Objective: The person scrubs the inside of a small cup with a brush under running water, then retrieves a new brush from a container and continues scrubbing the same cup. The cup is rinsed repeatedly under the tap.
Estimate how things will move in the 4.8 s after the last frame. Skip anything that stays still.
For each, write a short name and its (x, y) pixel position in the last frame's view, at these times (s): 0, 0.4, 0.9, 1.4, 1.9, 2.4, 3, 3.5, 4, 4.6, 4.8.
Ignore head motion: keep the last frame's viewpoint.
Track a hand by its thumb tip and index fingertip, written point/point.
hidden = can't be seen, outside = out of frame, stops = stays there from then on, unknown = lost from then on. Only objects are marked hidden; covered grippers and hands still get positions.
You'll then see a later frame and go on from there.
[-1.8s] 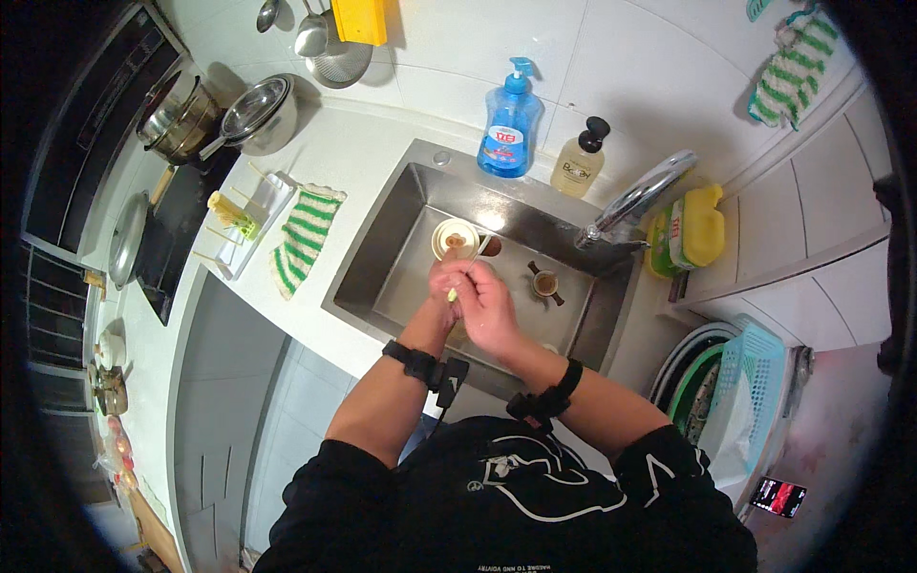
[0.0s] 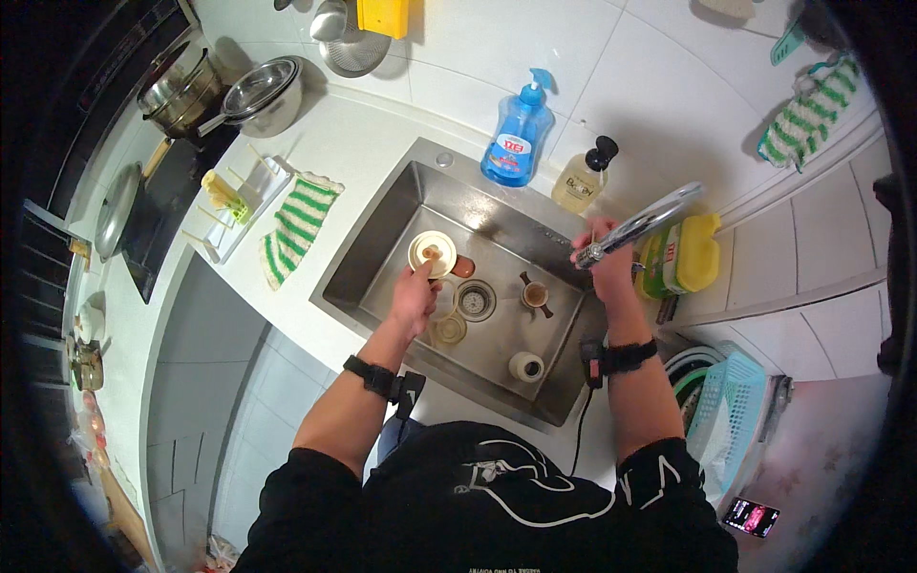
cream cup lid with brown flip cap: (433, 254) (429, 250) (432, 260) (435, 257) (454, 256) (457, 255) (463, 253) (451, 247) (446, 244) (448, 244) (459, 246)
thin straw brush with green handle: hidden hidden (497, 299) (471, 296) (470, 273) (473, 285) (479, 277) (490, 263) (486, 261) (497, 261) (482, 267)
left hand: (430, 262)/(434, 266) (429, 258)/(435, 257) (419, 266)/(416, 267) (431, 267)/(419, 267) (438, 266)/(426, 265) (443, 263)/(430, 262) (448, 262)/(434, 260) (442, 256)/(428, 255) (440, 252)/(427, 252) (446, 252)/(434, 251) (451, 254)/(438, 252)
right hand: (596, 217)/(591, 220) (525, 296)/(519, 294) (482, 298)/(481, 293) (460, 294)/(465, 293) (466, 283)/(466, 288) (467, 279)/(469, 284) (483, 271)/(479, 277) (494, 261)/(488, 267) (488, 261)/(482, 268) (494, 271)/(494, 267) (483, 270)/(483, 269)

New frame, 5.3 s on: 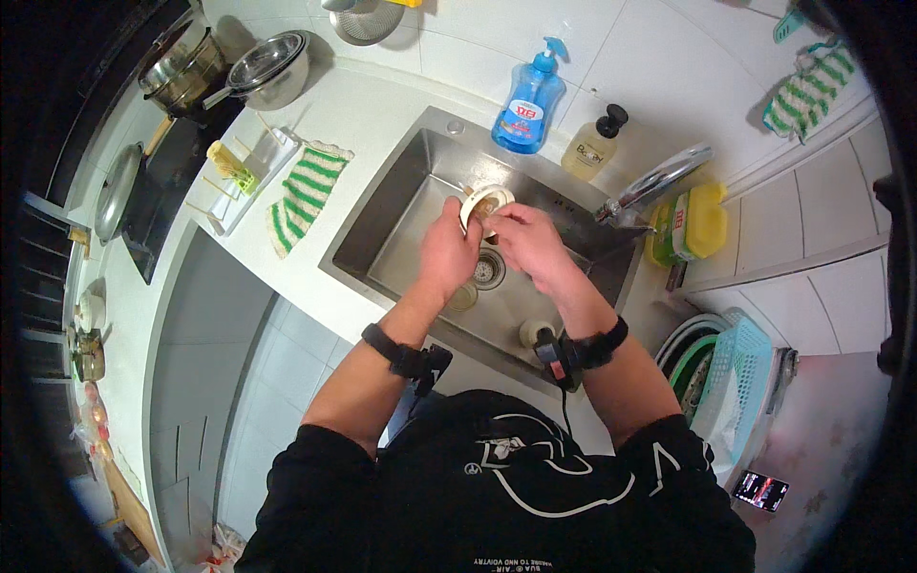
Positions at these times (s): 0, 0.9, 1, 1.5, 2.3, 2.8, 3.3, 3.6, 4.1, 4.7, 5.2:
cream cup lid with brown flip cap: (487, 209) (485, 204) (485, 206) (459, 199) (406, 177) (419, 177) (428, 186) (424, 190) (442, 196) (468, 204) (396, 188)
thin straw brush with green handle: (501, 229) (507, 235) (513, 220) (529, 225) (527, 237) (490, 265) (562, 227) (552, 231) (527, 239) (542, 215) (517, 236)
tan drinking straw: hidden hidden hidden (470, 257) (454, 256) (463, 250) (533, 213) (529, 227) (518, 241) (507, 237) (426, 183)
left hand: (471, 217)/(456, 216) (474, 212)/(459, 211) (474, 211)/(459, 210) (452, 204)/(446, 202) (414, 185)/(437, 187) (426, 185)/(451, 184) (444, 196)/(449, 186) (440, 201)/(453, 189) (466, 211)/(473, 205) (501, 228)/(510, 225) (423, 188)/(430, 185)
right hand: (498, 219)/(496, 227) (505, 226)/(503, 231) (506, 223)/(505, 228) (527, 220)/(527, 223) (530, 249)/(525, 255) (497, 259)/(485, 267) (566, 246)/(557, 250) (557, 247)/(547, 250) (537, 255)/(524, 259) (547, 216)/(537, 221) (518, 255)/(510, 259)

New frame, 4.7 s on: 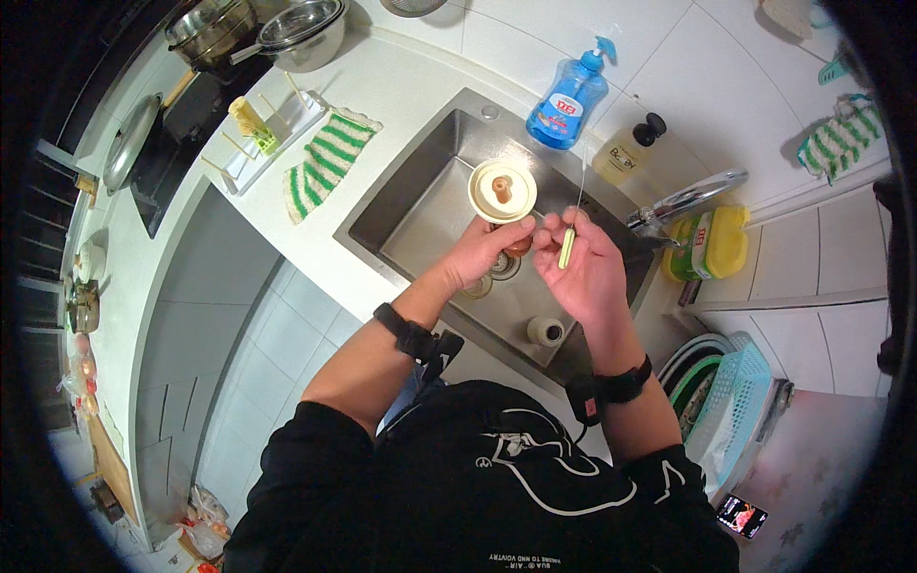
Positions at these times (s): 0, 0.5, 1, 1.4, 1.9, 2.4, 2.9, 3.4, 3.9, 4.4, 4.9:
cream cup lid with brown flip cap: (502, 191) (429, 165) (433, 162) (434, 163) (432, 151) (456, 148) (438, 141) (448, 147) (462, 150) (433, 153) (444, 146)
thin straw brush with green handle: (577, 212) (547, 230) (529, 259) (524, 254) (510, 247) (507, 241) (515, 241) (514, 238) (513, 241) (537, 234) (535, 229)
tan drinking straw: (539, 229) (460, 163) (465, 164) (466, 168) (468, 172) (494, 196) (479, 190) (493, 197) (502, 206) (483, 202) (493, 202)
left hand: (533, 220)/(541, 217) (457, 168)/(464, 166) (457, 165)/(471, 155) (459, 166)/(476, 156) (456, 165)/(475, 149) (471, 163)/(489, 148) (468, 160)/(491, 144) (469, 161)/(487, 151) (480, 162)/(504, 152) (473, 162)/(493, 157) (475, 158)/(493, 153)
right hand: (581, 214)/(572, 218) (547, 249)/(537, 252) (536, 267)/(527, 269) (533, 264)/(524, 267) (517, 249)/(512, 255) (520, 244)/(511, 252) (522, 240)/(511, 251) (523, 248)/(522, 251) (524, 246)/(521, 255) (538, 241)/(540, 241) (539, 232)/(542, 235)

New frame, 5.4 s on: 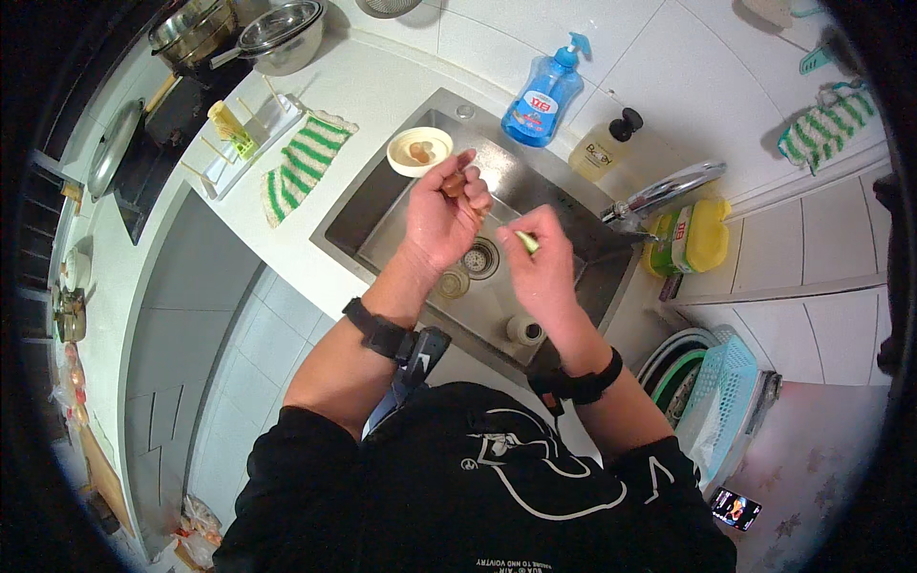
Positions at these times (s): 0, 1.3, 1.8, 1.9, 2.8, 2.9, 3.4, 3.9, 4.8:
cream cup lid with brown flip cap: (420, 152) (413, 145) (418, 140) (409, 138) (373, 154) (384, 154) (385, 147) (408, 157) (408, 145)
thin straw brush with green handle: (507, 228) (503, 235) (493, 243) (495, 253) (491, 258) (493, 247) (501, 254) (486, 249) (531, 251)
tan drinking straw: (471, 203) (475, 208) (476, 226) (470, 227) (452, 217) (458, 218) (460, 219) (477, 236) (442, 223)
left hand: (446, 156)/(464, 151) (444, 153)/(469, 145) (444, 155)/(475, 148) (433, 155)/(461, 146) (423, 153)/(447, 153) (432, 152)/(456, 152) (428, 147)/(458, 144) (441, 159)/(464, 161) (431, 165)/(471, 170)
right hand: (513, 233)/(527, 232) (517, 229)/(518, 243) (507, 248)/(513, 249) (502, 256)/(507, 257) (500, 257)/(509, 259) (501, 252)/(508, 256) (513, 249)/(518, 263) (495, 263)/(503, 267) (558, 261)/(557, 265)

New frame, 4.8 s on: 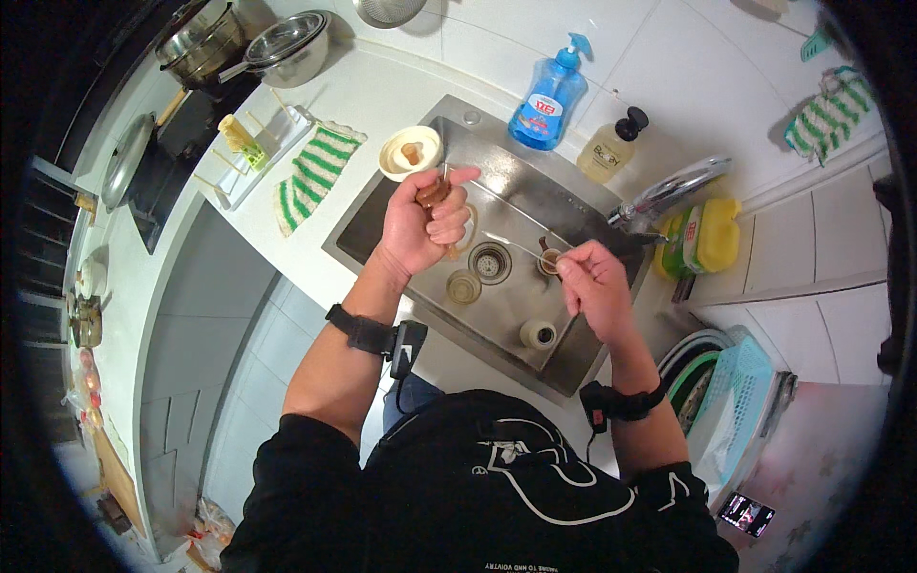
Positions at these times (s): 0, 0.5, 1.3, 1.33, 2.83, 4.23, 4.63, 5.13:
cream cup lid with brown flip cap: (411, 153) (478, 194) (499, 208) (498, 208) (404, 166) (426, 177) (406, 172) (430, 169)
thin straw brush with green handle: (537, 255) (565, 235) (530, 253) (529, 253) (507, 257) (496, 253) (507, 257) (500, 246)
tan drinking straw: (447, 229) (444, 273) hidden hidden (441, 181) (468, 198) (449, 188) (472, 192)
left hand: (435, 172)/(474, 176) (475, 236)/(497, 272) (492, 248)/(506, 283) (491, 248)/(506, 281) (435, 170)/(445, 179) (456, 179)/(464, 190) (442, 173)/(451, 185) (459, 173)/(468, 188)
right hand: (564, 265)/(564, 269) (604, 217)/(589, 225) (551, 230)/(543, 241) (551, 231)/(543, 242) (518, 260)/(506, 270) (511, 264)/(507, 260) (512, 256)/(505, 259) (509, 249)/(503, 255)

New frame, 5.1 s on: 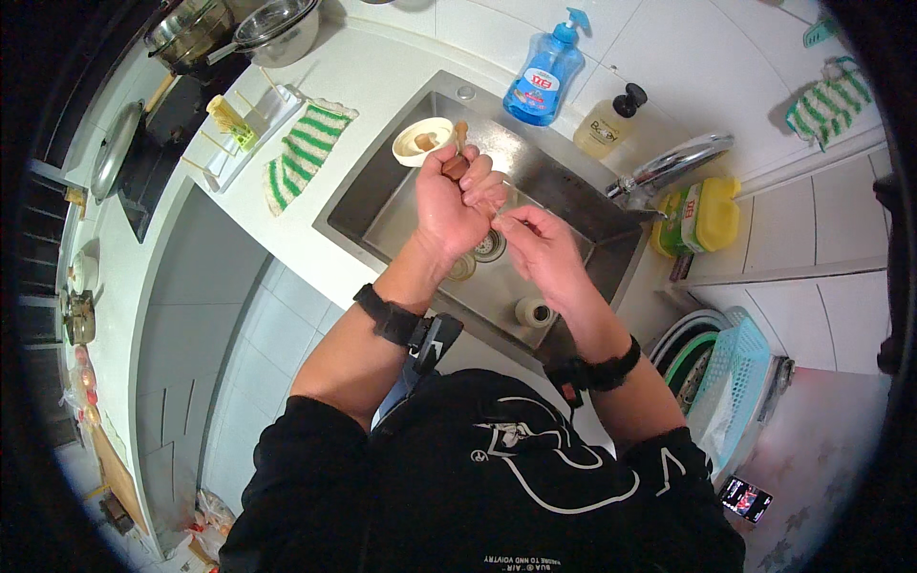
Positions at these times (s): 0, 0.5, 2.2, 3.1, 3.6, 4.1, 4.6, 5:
cream cup lid with brown flip cap: (424, 140) (423, 146) (412, 142) (409, 148) (407, 144) (429, 143) (434, 135) (445, 136)
thin straw brush with green handle: (497, 219) (520, 223) (510, 225) (509, 224) (514, 241) (503, 228) (510, 235) (498, 234)
tan drinking straw: (467, 163) (470, 178) (461, 167) (456, 173) (451, 171) (477, 177) (479, 172) (485, 175)
left hand: (454, 145)/(464, 159) (458, 147)/(469, 156) (449, 139)/(458, 153) (449, 144)/(457, 160) (444, 146)/(454, 161) (453, 146)/(462, 162) (479, 141)/(486, 160) (482, 145)/(485, 162)
right hand: (506, 222)/(500, 228) (521, 233)/(521, 231) (506, 227)/(520, 233) (509, 222)/(519, 230) (521, 236)/(526, 250) (504, 230)/(519, 236) (519, 231)/(521, 245) (634, 224)/(634, 232)

